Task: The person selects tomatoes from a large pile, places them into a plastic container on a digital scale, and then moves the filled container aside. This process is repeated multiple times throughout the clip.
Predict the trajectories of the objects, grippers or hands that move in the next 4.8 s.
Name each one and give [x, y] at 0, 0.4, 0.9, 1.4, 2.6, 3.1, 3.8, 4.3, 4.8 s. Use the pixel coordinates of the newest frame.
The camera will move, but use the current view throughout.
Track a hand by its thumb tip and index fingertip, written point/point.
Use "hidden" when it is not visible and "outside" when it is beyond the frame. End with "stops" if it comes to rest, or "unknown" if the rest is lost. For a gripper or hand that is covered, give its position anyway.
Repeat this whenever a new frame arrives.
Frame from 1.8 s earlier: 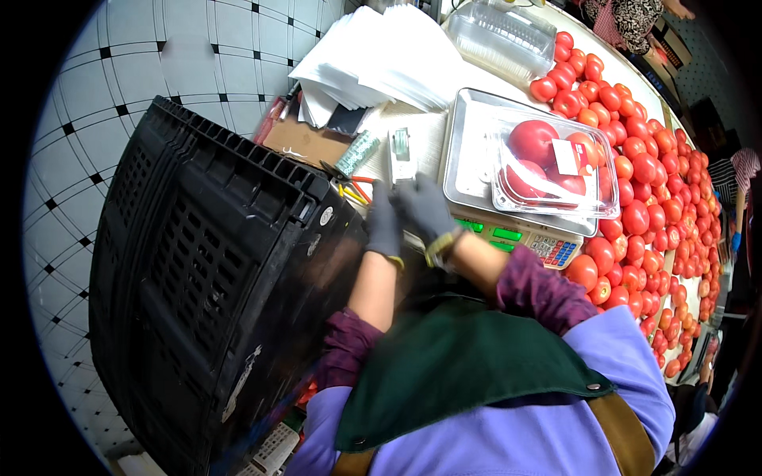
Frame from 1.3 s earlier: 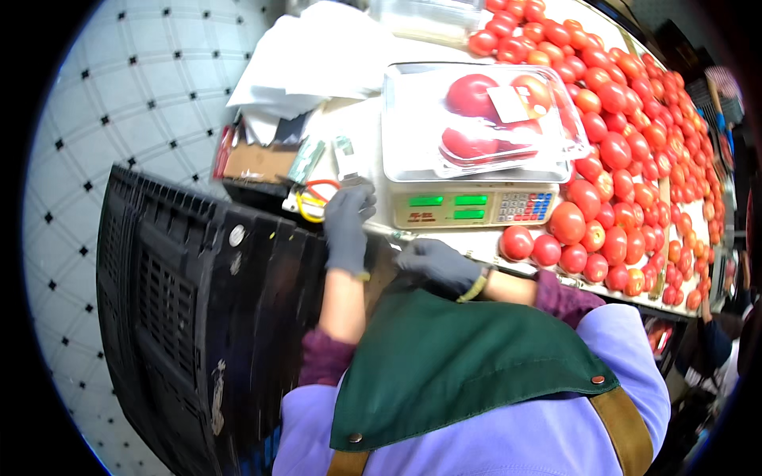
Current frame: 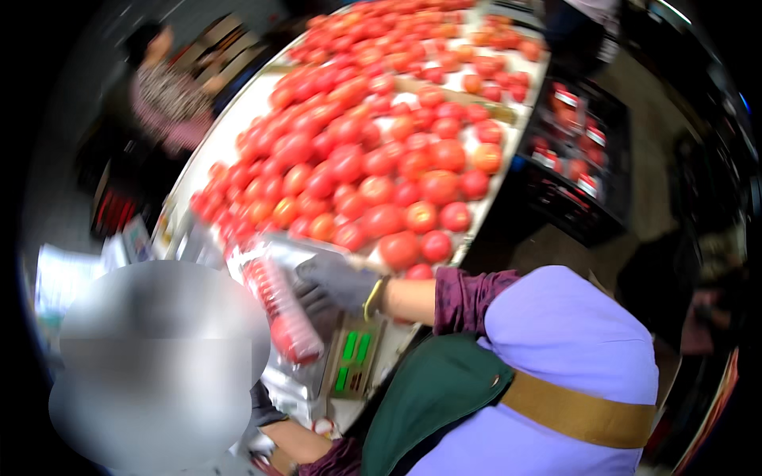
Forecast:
clear plastic clamshell with label: [280, 303] [360, 249] [579, 147] [552, 155] hidden hidden hidden hidden hidden
clear plastic clamshell with label: [201, 284] [201, 284] [201, 284] [201, 284] [196, 285] [277, 301] [290, 321] [292, 312] [291, 307]
white foam sheet: [217, 374] [217, 374] [217, 374] [217, 374] [180, 395] [215, 358] [294, 320] [296, 309] [298, 303]
left hand: [248, 341]/[258, 336] [336, 313]/[301, 274] [549, 167]/[534, 159] [404, 274]/[389, 270] [190, 421]/[188, 423] [226, 365]/[229, 371] [244, 372]/[236, 377] [268, 320]/[248, 300] [304, 317]/[271, 291]
right hand: [299, 275]/[294, 283] [404, 239]/[386, 198] [597, 162]/[587, 150] [533, 107]/[532, 99] [201, 279]/[203, 280] [312, 309]/[310, 306] [344, 301]/[341, 294] [340, 307]/[342, 304] [319, 183]/[315, 168]

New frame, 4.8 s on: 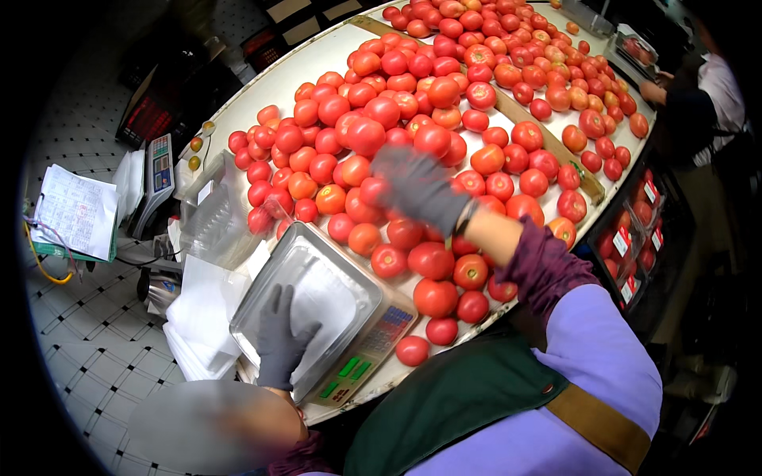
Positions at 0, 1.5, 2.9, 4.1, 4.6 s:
red tomato: hidden [456, 196] [286, 358] [286, 365] [286, 365]
red tomato: hidden hidden [343, 217] [274, 321] [274, 321]
red tomato: hidden hidden hidden [349, 265] [316, 334]
left hand: [314, 325]/[288, 288] [472, 223]/[457, 181] [307, 352]/[258, 353] [381, 279]/[337, 251] [330, 341]/[300, 335]
right hand: [379, 195]/[381, 175] [458, 153]/[452, 161] [351, 204]/[326, 199] [385, 136]/[376, 110] [371, 127]/[371, 106]

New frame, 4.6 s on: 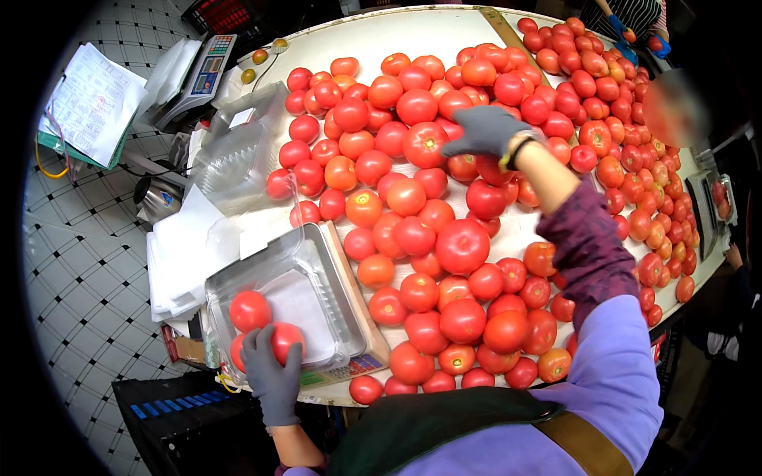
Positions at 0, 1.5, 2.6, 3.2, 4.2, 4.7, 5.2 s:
clear plastic clamshell with label: [280, 309] [280, 309] [296, 280] [288, 297] [300, 290] stops
red tomato: [285, 343] [282, 342] [296, 326] stops
large red tomato: [426, 144] [577, 128] [305, 273] stops
left hand: [296, 350]/[271, 330] [285, 344]/[260, 328] [197, 277]/[213, 273] [239, 351]/[247, 345] [236, 342]/[251, 331] [244, 346]/[255, 349] [252, 367]/[248, 361]
right hand: [448, 155]/[461, 126] [609, 121]/[589, 113] [381, 299]/[383, 280] [354, 325]/[359, 323] [233, 344]/[241, 332] [266, 390]/[275, 389] [298, 408]/[304, 403]

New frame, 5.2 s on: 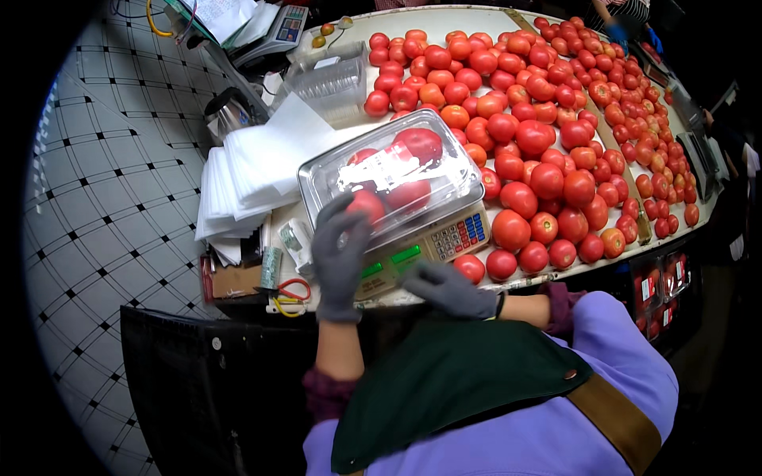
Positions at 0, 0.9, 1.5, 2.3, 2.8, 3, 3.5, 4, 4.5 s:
clear plastic clamshell with label: [399, 178] [380, 176] [431, 180] [659, 315] hidden hidden hidden hidden hidden
clear plastic clamshell with label: [327, 86] [327, 86] [327, 86] [327, 86] [327, 86] [327, 86] [323, 88] [310, 82] [392, 194]
white foam sheet: [276, 155] [276, 155] [276, 155] [276, 155] [276, 155] [276, 155] [282, 162] [193, 168] [350, 90]
left hand: [361, 232]/[359, 222] [334, 215]/[336, 185] [391, 203]/[391, 173] [612, 291]/[609, 269] [439, 252]/[432, 243] [317, 192]/[310, 185] [283, 180]/[278, 182] [173, 188]/[173, 195] [332, 137]/[329, 133]
right hand: [406, 285]/[409, 286] [394, 191]/[394, 202] [493, 186]/[473, 181] [665, 324]/[663, 325] [617, 158]/[615, 147] [443, 110]/[438, 103] [332, 117]/[331, 117] [326, 62]/[326, 61] [435, 217]/[424, 204]

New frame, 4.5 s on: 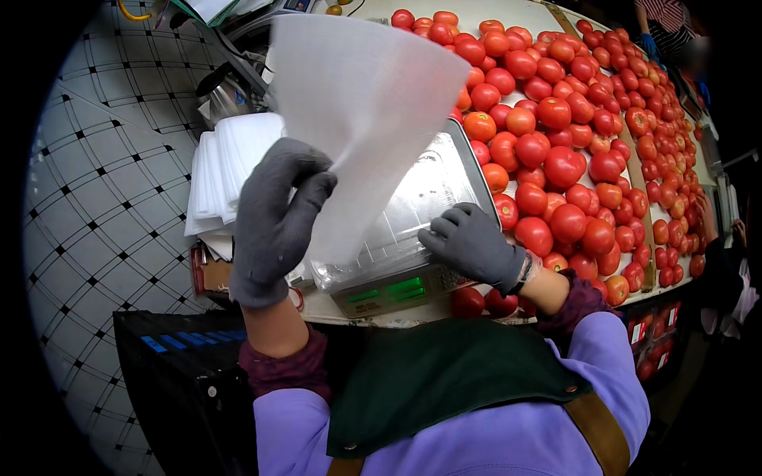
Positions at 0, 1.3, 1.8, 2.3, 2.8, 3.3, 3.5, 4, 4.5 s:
white foam sheet: [357, 119] [413, 194] stops
red tomato: hidden [542, 105] [419, 172] [368, 245] [545, 183] hidden hidden hidden hidden
red tomato: hidden hidden hidden hidden hidden [471, 113] [370, 144] [363, 249] [357, 236]
orange-red tomato: hidden hidden hidden hidden hidden [506, 47] [492, 44] [354, 187] [359, 198]
left hand: [330, 179]/[326, 171] [522, 154]/[503, 126] [437, 187]/[378, 142] [391, 264]/[356, 214] [535, 201]/[541, 172] [470, 118]/[454, 107] [350, 163]/[336, 139] [377, 269]/[340, 234] [358, 203]/[346, 167]
right hand: [442, 249]/[432, 233] [532, 116]/[536, 91] [569, 99]/[567, 85] [553, 114]/[567, 92] [457, 59]/[461, 42] [484, 56]/[491, 39] [487, 40]/[492, 33] [366, 213]/[345, 199] [418, 62]/[403, 54]

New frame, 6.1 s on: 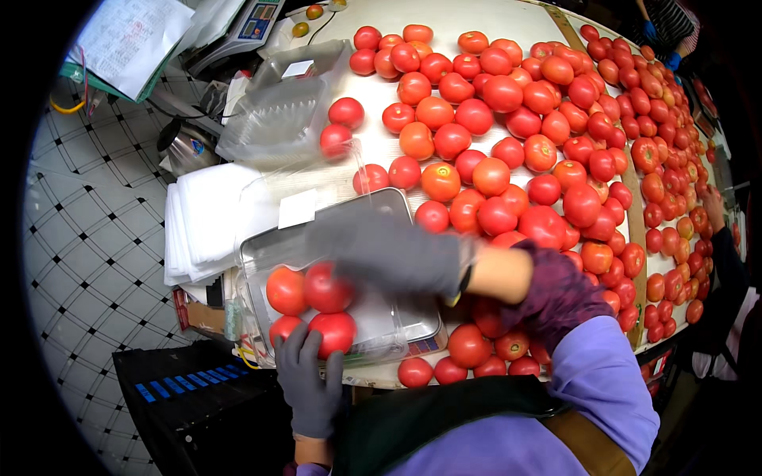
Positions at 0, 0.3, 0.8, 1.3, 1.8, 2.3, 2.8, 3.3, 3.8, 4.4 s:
clear plastic clamshell with label: [327, 297] [327, 297] [327, 297] [327, 297] [327, 297] [327, 297] [327, 297] [337, 268] [319, 298] [321, 298]
red tomato: [332, 333] [338, 334] [347, 336] [347, 336] [337, 336] [327, 335] [317, 364] [287, 389] stops
red tomato: hidden hidden hidden hidden hidden [358, 225] [331, 385] [306, 398] stops
left hand: [336, 357]/[315, 332] [353, 312]/[331, 275] [350, 312]/[326, 272] [347, 315]/[324, 274] [347, 317]/[323, 277] [345, 347]/[312, 325] [337, 338]/[305, 311] [194, 229]/[225, 212] [270, 341]/[277, 341] [253, 343]/[264, 338]
right hand: [349, 256]/[329, 234] [378, 190]/[361, 172] [430, 143]/[423, 131] [528, 136]/[523, 112] [457, 67]/[457, 62] [428, 208]/[402, 155] [375, 324]/[351, 288] [430, 307]/[418, 306] [416, 315]/[410, 320] [316, 385]/[313, 364]

